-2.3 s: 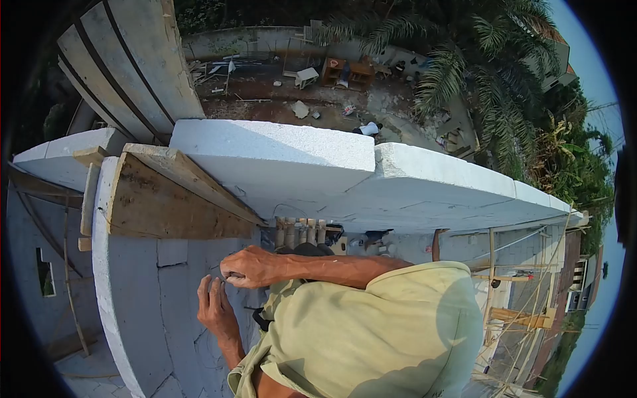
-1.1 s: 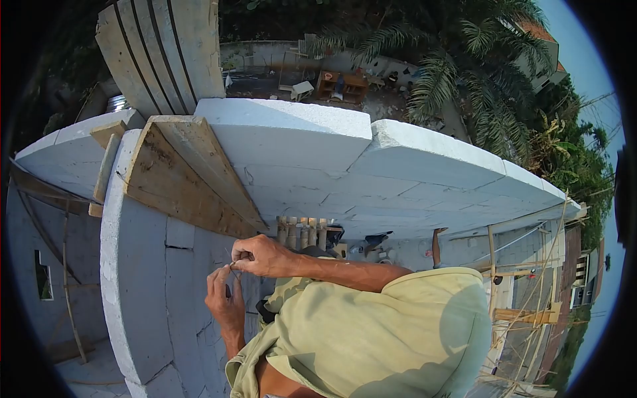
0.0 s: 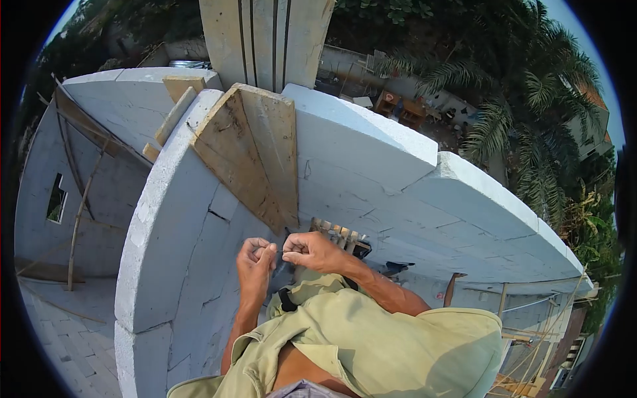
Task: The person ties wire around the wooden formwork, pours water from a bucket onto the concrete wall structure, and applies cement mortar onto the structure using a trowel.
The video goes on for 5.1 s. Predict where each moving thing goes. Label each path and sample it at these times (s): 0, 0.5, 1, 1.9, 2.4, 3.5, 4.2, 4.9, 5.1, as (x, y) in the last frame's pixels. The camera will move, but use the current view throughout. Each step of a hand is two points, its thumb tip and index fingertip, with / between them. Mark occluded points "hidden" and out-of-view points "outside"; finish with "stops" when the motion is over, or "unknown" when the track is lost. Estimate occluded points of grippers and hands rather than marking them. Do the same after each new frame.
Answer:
thin metal tie wire: (278, 255) (290, 255) (321, 254) outside outside (135, 53) (145, 115) (159, 157) (162, 155)
left hand: (270, 241)/(262, 239) (288, 257)/(286, 250) (297, 268)/(296, 270) (187, 145)/(177, 120) (135, 63)/(105, 35) (121, 71)/(123, 77) (131, 135)/(130, 139) (159, 168)/(154, 156) (166, 173)/(160, 160)
right hand: (283, 259)/(288, 259) (298, 256)/(301, 251) (366, 246)/(355, 242) outside outside (304, 11)/(298, 10) (310, 46)/(304, 43) (295, 60)/(287, 58) (321, 68)/(311, 67)

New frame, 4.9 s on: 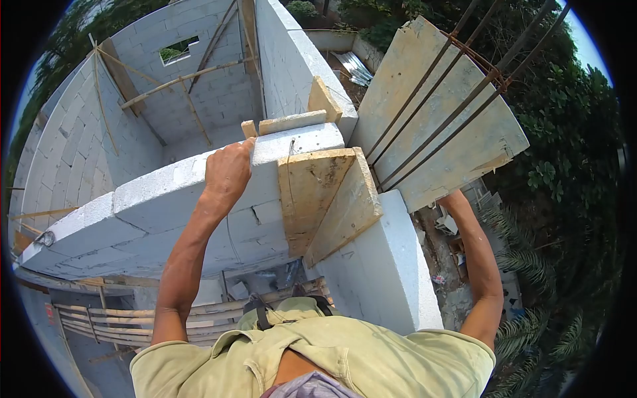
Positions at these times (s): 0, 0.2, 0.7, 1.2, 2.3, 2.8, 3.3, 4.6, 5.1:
thin metal tie wire: (251, 141) (253, 143) (255, 171) (301, 185) (336, 236) (344, 250) (351, 254) (352, 223) (352, 223)
left hand: (241, 151)/(248, 137) (242, 161)/(248, 146) (260, 193)/(265, 197) (311, 194)/(319, 203) (347, 244)/(350, 250) (348, 244)/(348, 250) (344, 246)/(343, 249) (335, 227)/(335, 214) (335, 266)/(340, 256)
right hand: (424, 172)/(420, 162) (436, 198)/(430, 188) (406, 274)/(409, 261) (351, 242)/(366, 227) (323, 266)/(332, 261) (374, 286)/(373, 277) (377, 254)/(391, 248) (363, 251)/(359, 247) (368, 248)/(366, 245)

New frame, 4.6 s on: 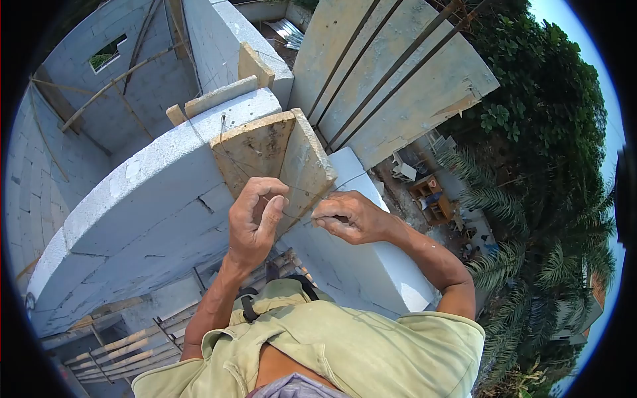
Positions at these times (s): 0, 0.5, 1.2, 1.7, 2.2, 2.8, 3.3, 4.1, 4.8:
thin metal tie wire: (304, 194) (305, 194) (322, 189) (323, 184) (323, 184) (272, 172) (312, 179) (311, 190) (314, 182)
left hand: (285, 203)/(282, 189) (296, 246)/(298, 235) (314, 198)/(310, 191) (313, 191)/(294, 201) (309, 190)/(293, 200) (321, 197)/(316, 209) (324, 188)/(335, 195) (284, 226)/(290, 221) (320, 200)/(330, 205)
right hand: (323, 223)/(317, 219) (328, 219)/(325, 216) (351, 198)/(346, 205) (348, 190)/(342, 192) (350, 185)/(345, 187) (290, 188)/(288, 186) (303, 216)/(297, 207) (319, 209)/(330, 200) (298, 210)/(311, 203)

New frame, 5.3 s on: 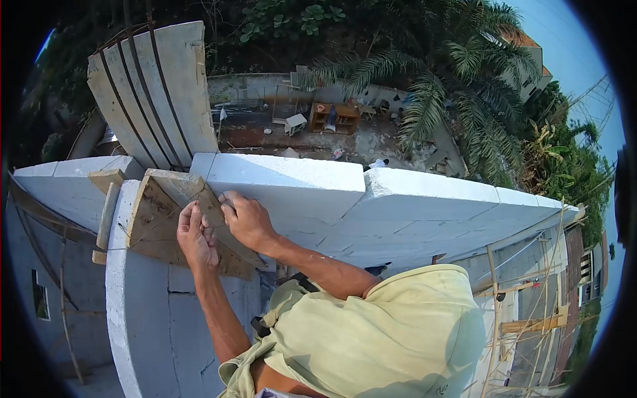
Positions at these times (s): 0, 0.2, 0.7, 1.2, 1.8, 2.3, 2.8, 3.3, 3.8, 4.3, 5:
thin metal tie wire: (204, 186) (205, 185) (198, 195) (191, 199) (191, 199) hidden hidden hidden hidden hidden hidden
left hand: (195, 204)/(199, 201) (205, 203)/(207, 202) (232, 199)/(237, 199) (196, 305)/(188, 296) (130, 388)/(124, 396) (130, 388)/(128, 397) (287, 375)/(285, 375) (368, 343)/(369, 345) (349, 353)/(346, 350) (357, 381)/(354, 379) outside
right hand: (226, 202)/(226, 196) (227, 197)/(227, 194) (205, 218)/(203, 206) (201, 212)/(205, 197) (197, 306)/(187, 299) (281, 304)/(280, 300) (253, 297)/(253, 295) (240, 303)/(242, 302) (245, 356)/(246, 353) outside outside

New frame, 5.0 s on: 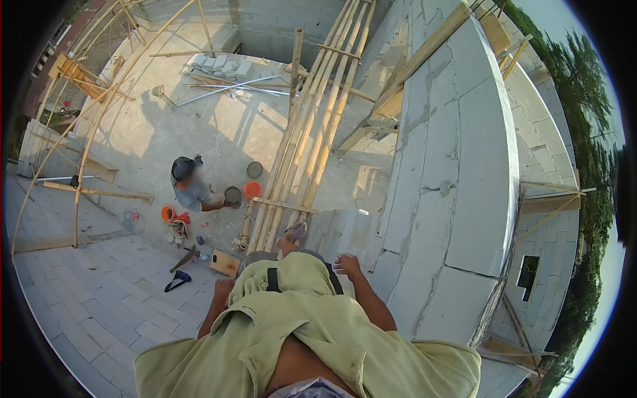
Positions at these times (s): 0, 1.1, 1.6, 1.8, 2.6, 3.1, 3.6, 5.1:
left hand: (236, 283)/(233, 283) (270, 128)/(271, 133) (281, 127)/(282, 132) (287, 138)/(285, 142) (291, 114)/(288, 120) (287, 128)/(283, 132) (289, 127)/(287, 131) (251, 138)/(253, 145)
right hand: (339, 253)/(336, 254) (373, 159)/(371, 161) (348, 99)/(347, 100) (342, 95)/(341, 93) (340, 112)/(346, 101) (340, 123)/(347, 111) stops

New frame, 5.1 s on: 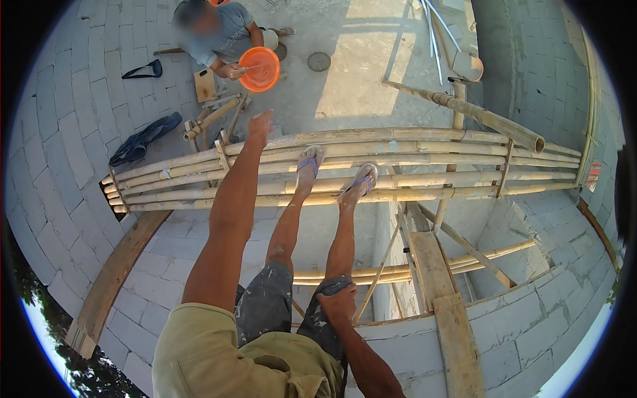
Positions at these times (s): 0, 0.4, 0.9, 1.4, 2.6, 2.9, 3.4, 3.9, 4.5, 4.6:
orange plastic bucket with wire handle: (259, 70) (259, 70) (255, 85) (257, 98) outside outside hidden hidden hidden hidden
left hand: (271, 106)/(268, 110) (266, 98)/(263, 103) (223, 93)/(240, 97) (222, 104)/(247, 102) outside outside/(304, 373) (369, 384)/(371, 360) unknown
right hand: (319, 294)/(355, 284) (320, 293)/(356, 282) (320, 295)/(356, 284) (319, 295)/(354, 285) outside outside unknown

